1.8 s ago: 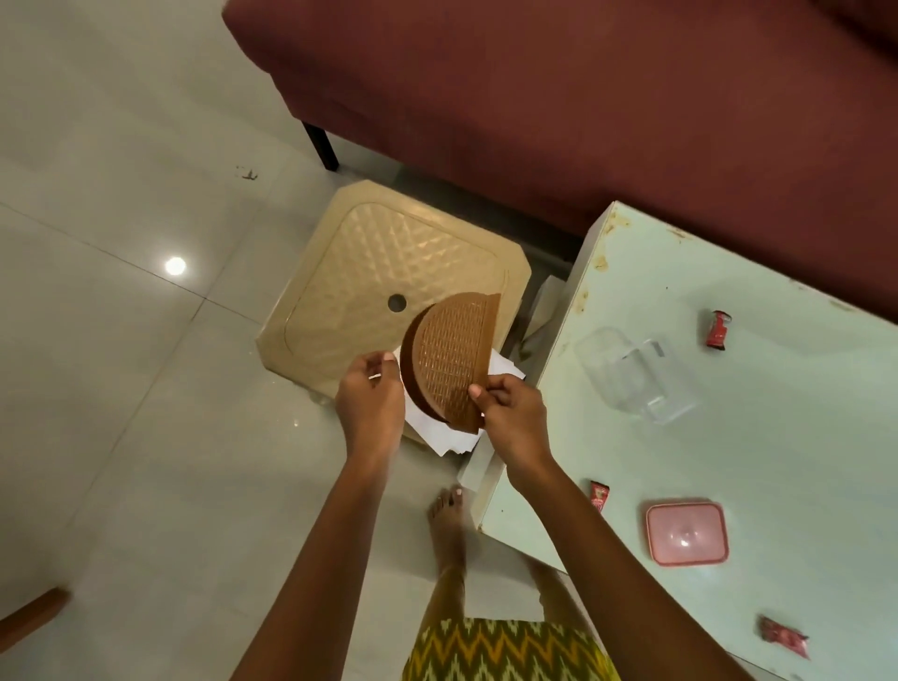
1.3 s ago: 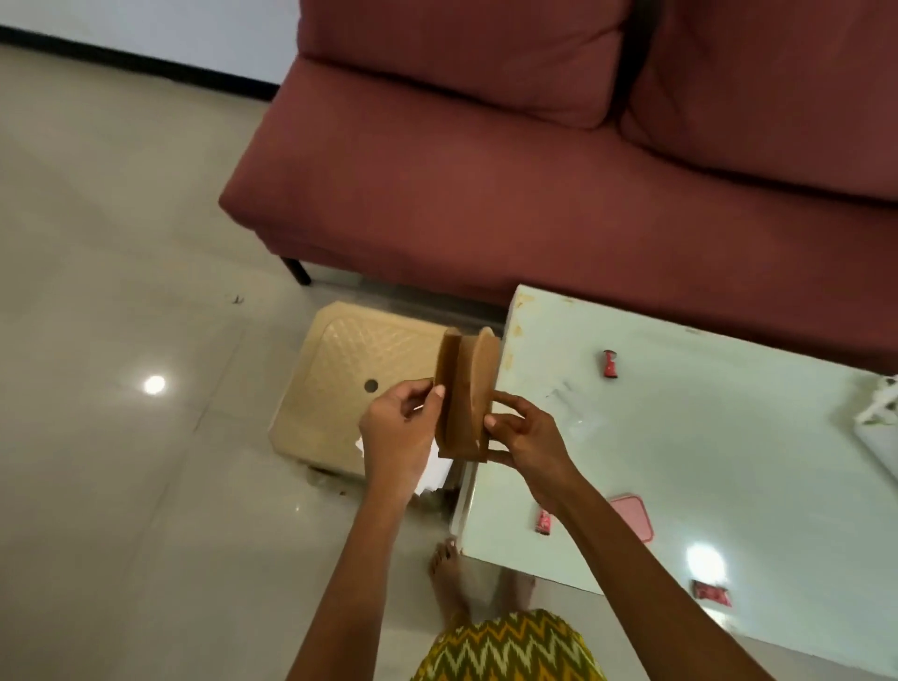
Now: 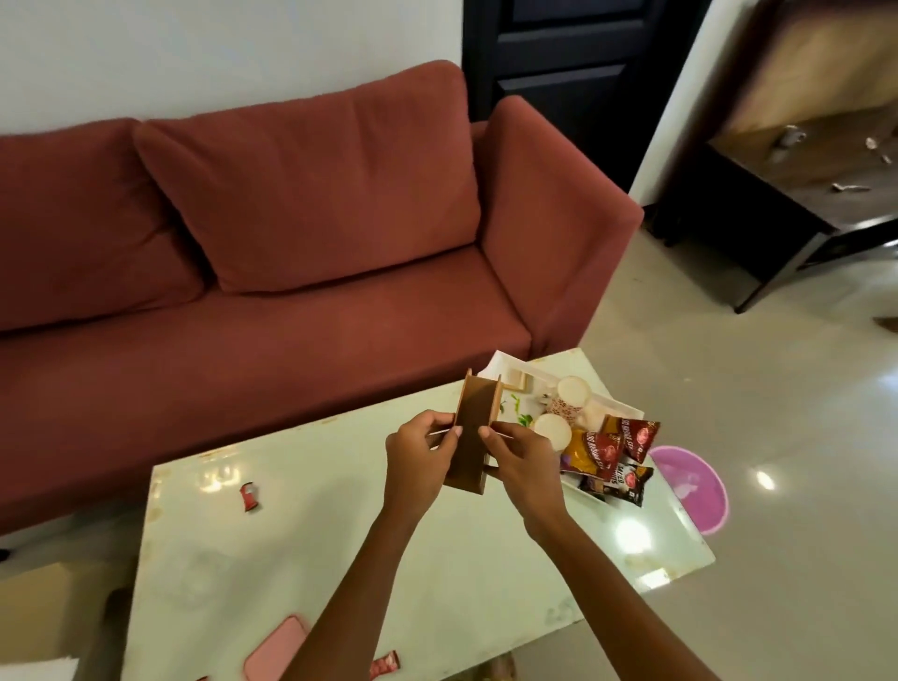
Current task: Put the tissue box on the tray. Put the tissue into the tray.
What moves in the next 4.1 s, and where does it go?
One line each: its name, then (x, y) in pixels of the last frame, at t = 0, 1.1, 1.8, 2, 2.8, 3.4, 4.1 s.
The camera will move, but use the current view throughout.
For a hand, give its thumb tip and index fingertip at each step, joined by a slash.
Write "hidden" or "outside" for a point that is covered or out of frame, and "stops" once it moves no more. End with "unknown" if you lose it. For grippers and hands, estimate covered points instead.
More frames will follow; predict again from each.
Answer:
brown napkin holder: (474, 430) (504, 404) (499, 405) (503, 403) stops
stack of white tissues: (35, 671) (35, 671) (35, 671) (35, 671) (35, 671) (35, 671) outside
left hand: (457, 425)/(452, 416) (504, 397)/(503, 392) (505, 408)/(492, 390) (507, 408)/(491, 387) (401, 418)/(371, 386) outside outside
right hand: (483, 427)/(480, 424) (517, 399)/(519, 402) (510, 392)/(517, 396) (518, 387)/(524, 392) (421, 366)/(432, 352) outside outside/(53, 655)

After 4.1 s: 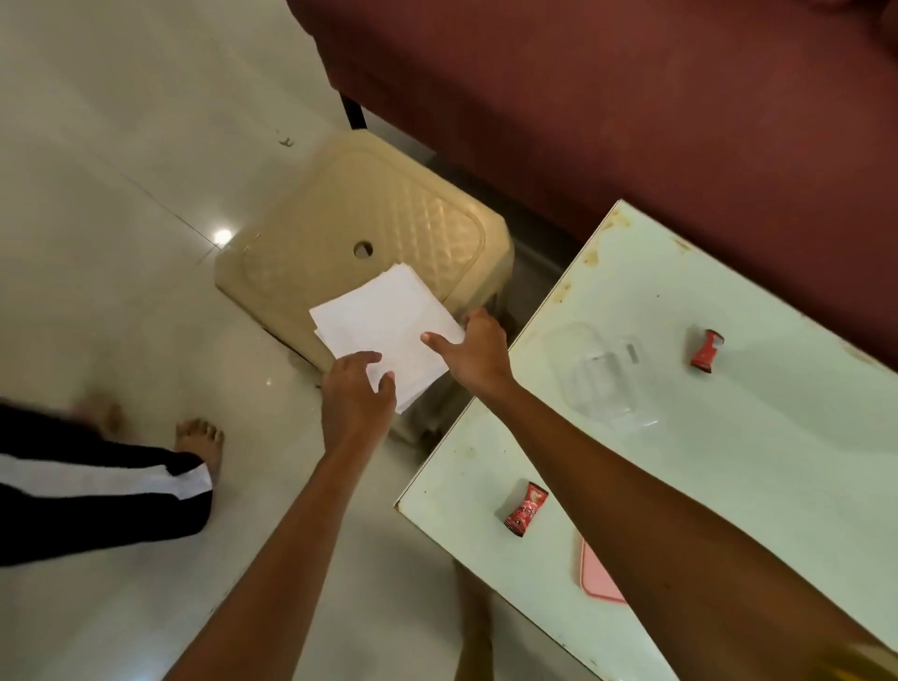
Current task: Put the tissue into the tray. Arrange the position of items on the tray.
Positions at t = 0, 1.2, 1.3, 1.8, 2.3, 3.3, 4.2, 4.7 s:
stack of white tissues: (389, 333) (733, 372) (837, 410) outside outside outside outside outside
left hand: (388, 370)/(376, 355) (831, 421)/(840, 380) outside outside outside outside outside outside
right hand: (421, 331)/(459, 317) outside outside outside unknown

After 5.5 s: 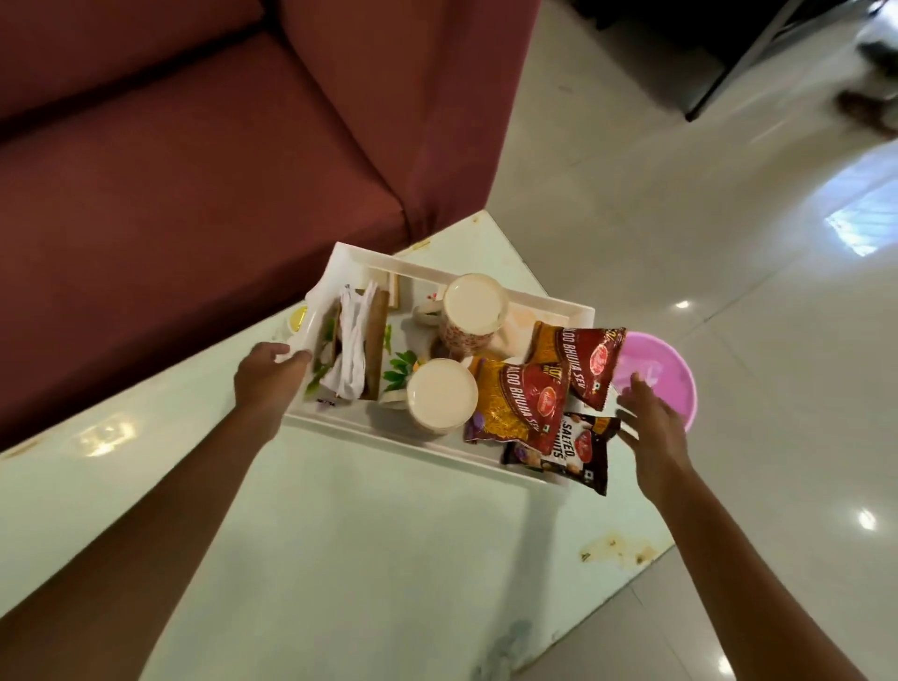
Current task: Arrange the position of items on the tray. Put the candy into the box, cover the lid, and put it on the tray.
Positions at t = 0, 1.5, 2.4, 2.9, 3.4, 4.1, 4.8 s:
white serving tray with mugs and snacks: (438, 365) (270, 541) (191, 600) (203, 594) (183, 606) stops
left hand: (306, 348)/(289, 348) (14, 635)/(28, 606) outside outside outside outside outside
right hand: (633, 379)/(622, 391) (456, 508)/(447, 495) (339, 532)/(342, 510) (344, 525)/(347, 505) (327, 487)/(332, 496) outside outside

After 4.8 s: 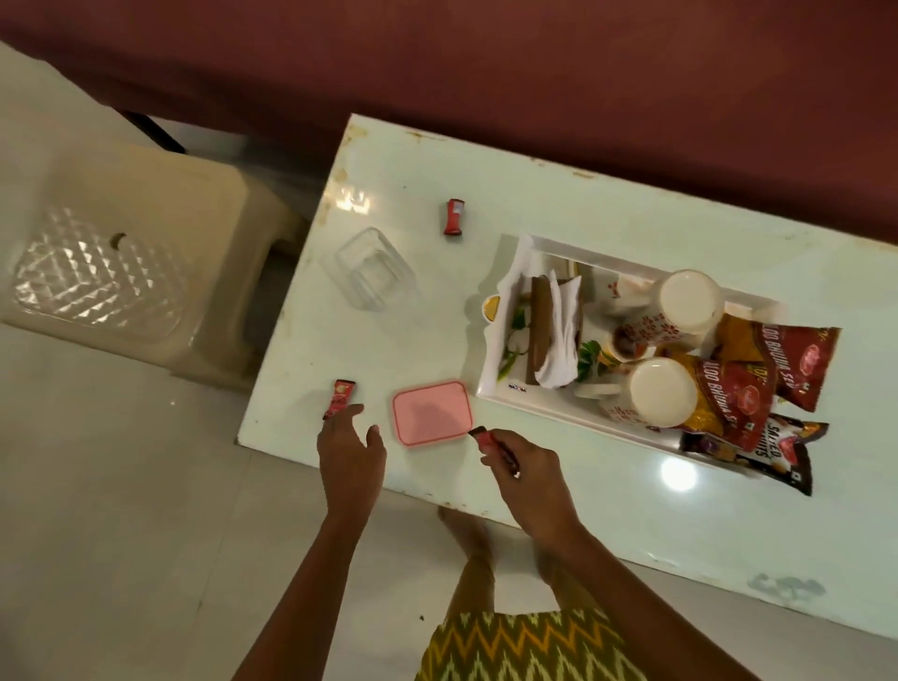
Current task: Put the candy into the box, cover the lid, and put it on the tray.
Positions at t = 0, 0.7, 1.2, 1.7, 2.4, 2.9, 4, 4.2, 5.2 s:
red wrapped candy: (490, 445) (422, 382) (445, 289) (416, 274) (380, 254) (364, 267) (364, 267) hidden hidden
red wrapped candy: (340, 399) (377, 373) (419, 283) (392, 265) (356, 241) (340, 320) (340, 320) (340, 320) hidden
red wrapped candy: (453, 216) (453, 216) (453, 216) (454, 216) (388, 254) (376, 259) (376, 259) hidden hidden
clear plastic box: (372, 268) (372, 268) (372, 268) (372, 268) (372, 268) (372, 268) (372, 268) (372, 268) (393, 346)
pink plastic lid: (432, 413) (432, 413) (432, 413) (432, 413) (432, 413) (432, 413) (416, 306) (410, 321) (390, 343)
left hand: (372, 428)/(359, 409) (394, 382)/(381, 377) (398, 346)/(384, 323) (359, 358)/(363, 350) (361, 304)/(355, 305) (362, 291)/(358, 296) (368, 353)/(370, 352) (377, 369)/(376, 369) (345, 320)/(345, 327)
right hand: (485, 444)/(479, 435) (405, 374)/(402, 371) (423, 273)/(422, 268) (436, 213)/(468, 207) (351, 259)/(369, 243) (398, 290)/(393, 283) (400, 292)/(408, 296) (392, 306)/(409, 305) (368, 301)/(376, 300)

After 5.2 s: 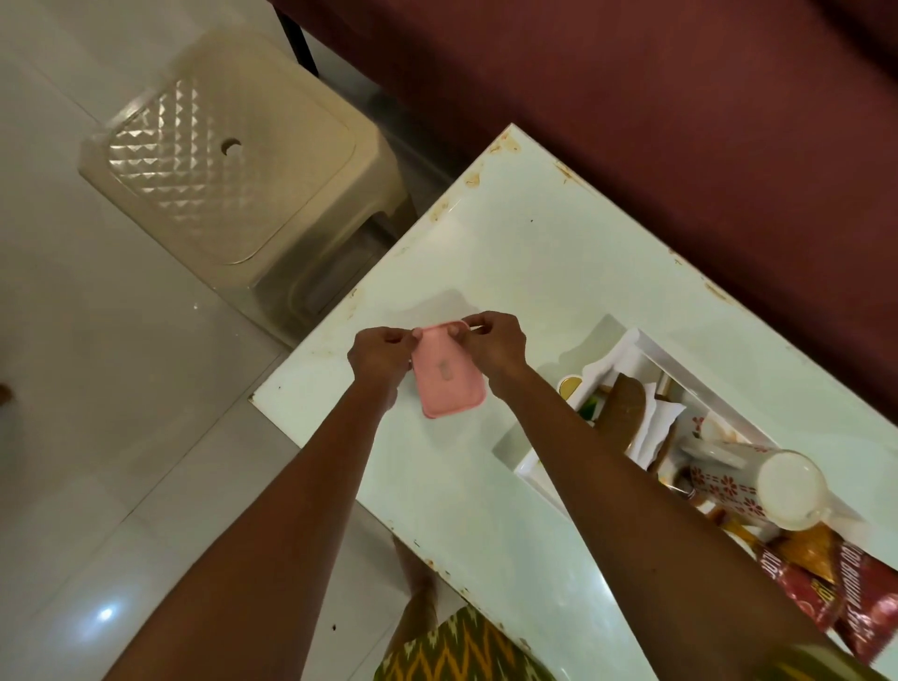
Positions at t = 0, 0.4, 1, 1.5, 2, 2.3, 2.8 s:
clear plastic box: (448, 374) (448, 375) (448, 377) (580, 410) outside outside outside
pink plastic lid: (448, 371) (448, 373) (448, 373) (576, 401) outside outside (893, 658)
left hand: (419, 332)/(414, 338) (421, 336)/(411, 341) (442, 411)/(428, 418) (546, 449)/(522, 449) outside outside outside
right hand: (450, 324)/(457, 324) (450, 328)/(466, 330) (466, 395)/(480, 398) (588, 451)/(611, 459) outside outside outside

